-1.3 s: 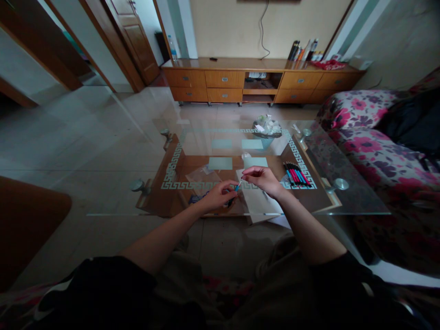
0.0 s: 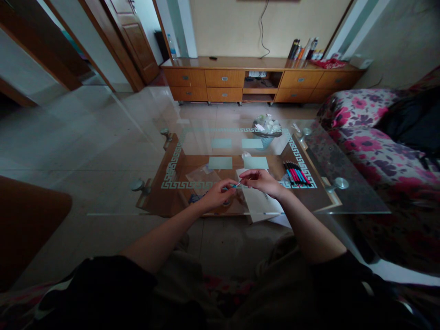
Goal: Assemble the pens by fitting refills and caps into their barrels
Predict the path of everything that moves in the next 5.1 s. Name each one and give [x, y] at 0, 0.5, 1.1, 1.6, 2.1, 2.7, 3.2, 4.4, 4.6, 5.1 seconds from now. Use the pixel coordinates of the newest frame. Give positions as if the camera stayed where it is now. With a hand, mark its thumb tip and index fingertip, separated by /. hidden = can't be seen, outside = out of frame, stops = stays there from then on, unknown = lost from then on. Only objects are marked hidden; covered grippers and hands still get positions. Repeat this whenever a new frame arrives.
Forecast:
black pen tip section: hidden [266, 175] [266, 175] [248, 172] [246, 174] [242, 179] [239, 183] stops
right hand: [244, 182]/[241, 177] [265, 177]/[266, 174] [263, 179]/[265, 175] [252, 173]/[252, 170] [251, 175]/[250, 172] [248, 179]/[246, 175] [245, 186]/[242, 181] [239, 182]/[243, 190] stops

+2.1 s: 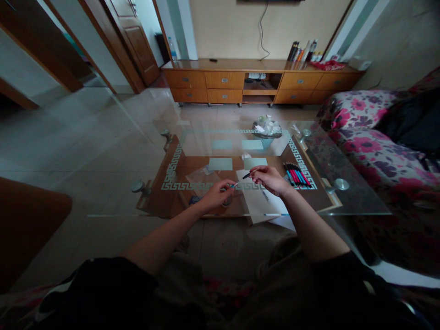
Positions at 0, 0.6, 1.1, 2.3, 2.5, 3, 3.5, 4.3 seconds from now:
blue pen barrel: [230, 187] [231, 188] [230, 188] [229, 189] [229, 188] [229, 188] [228, 188] [240, 187]
black pen tip section: [247, 175] [243, 180] [239, 184] [238, 187] [238, 187] [237, 185] [235, 185] [244, 177]
left hand: [236, 190]/[237, 186] [237, 191]/[237, 186] [235, 191]/[238, 187] [233, 190]/[235, 187] [233, 190]/[235, 187] [233, 190]/[234, 187] [233, 190]/[233, 189] [241, 205]/[246, 190]
right hand: [252, 176]/[251, 173] [248, 180]/[246, 176] [246, 187]/[243, 182] [240, 183]/[244, 191] [240, 182]/[245, 192] [241, 181]/[244, 191] [239, 183]/[244, 191] [244, 171]/[245, 182]

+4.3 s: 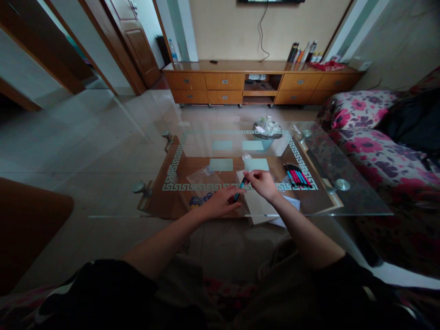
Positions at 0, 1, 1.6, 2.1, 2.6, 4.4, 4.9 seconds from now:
bunch of red, blue and black pens: [296, 177] [296, 177] [296, 177] [296, 177] [296, 177] hidden [246, 172]
left hand: [242, 206]/[247, 191] [243, 207]/[247, 197] [238, 209]/[247, 193] [235, 203]/[240, 198] [231, 205]/[227, 183] [229, 196]/[228, 185] [242, 188]/[243, 187]
right hand: [245, 172]/[246, 183] [239, 180]/[242, 187] [289, 176]/[288, 172] [287, 177]/[288, 176] [254, 205]/[253, 180] unknown

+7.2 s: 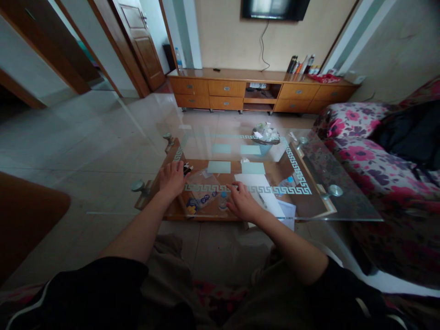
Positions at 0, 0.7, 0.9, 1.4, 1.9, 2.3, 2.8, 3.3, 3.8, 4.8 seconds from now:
bunch of red, blue and black pens: [185, 171] [175, 178] stops
blue pen barrel: hidden [225, 192] [225, 190] [225, 187] [225, 186] [224, 189] [223, 187] [224, 185] [223, 185] [220, 184]
left hand: [189, 174]/[185, 164] [225, 197]/[226, 191] [224, 193]/[224, 190] [223, 190]/[223, 186] [223, 189]/[223, 187] [223, 191]/[225, 189] [223, 188]/[225, 186] stops
right hand: [229, 204]/[226, 186] [232, 192]/[230, 190] [236, 187]/[236, 189] [239, 181]/[241, 194] [237, 181]/[240, 195] [235, 181]/[236, 196] [233, 182]/[234, 193] [233, 183]/[234, 191] [232, 186]/[233, 191] [234, 183]/[235, 185]

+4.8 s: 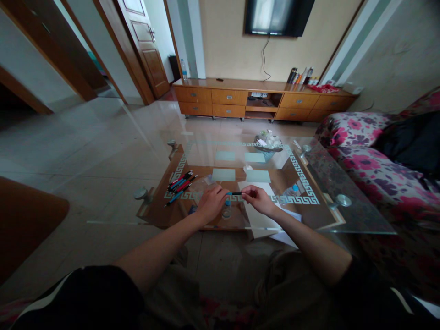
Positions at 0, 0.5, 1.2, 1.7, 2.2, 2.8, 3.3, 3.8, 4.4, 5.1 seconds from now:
black pen tip section: [237, 193] [238, 192] [239, 189] [246, 185] [248, 188] [251, 186] hidden hidden hidden hidden
thin white pen refill: hidden hidden [232, 191] [234, 189] [231, 184] [229, 186] [237, 192] [240, 193] stops
left hand: [228, 196]/[230, 194] [228, 197]/[230, 194] [225, 197]/[233, 189] [224, 197]/[233, 189] [226, 194]/[230, 187] [227, 195]/[229, 188] [233, 200]/[237, 194] stops
right hand: [242, 193]/[243, 195] [243, 193]/[242, 192] [246, 187]/[246, 188] [253, 181]/[253, 184] [253, 187]/[253, 187] [257, 190]/[257, 189] [241, 191]/[240, 192] [245, 191]/[243, 192] [251, 186]/[255, 188] [245, 188]/[246, 190]

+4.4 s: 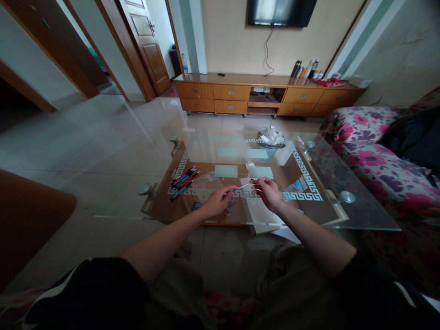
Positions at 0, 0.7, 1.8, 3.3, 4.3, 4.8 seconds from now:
blue pen barrel: [230, 192] [235, 194] [225, 198] [220, 189] stops
left hand: [234, 193]/[239, 189] [238, 195]/[242, 189] [228, 193]/[229, 188] [225, 188]/[224, 185] stops
right hand: [255, 181]/[258, 184] [249, 184]/[249, 186] [251, 181]/[253, 184] [268, 186]/[269, 187] [268, 186]/[269, 187] [276, 181]/[270, 177]

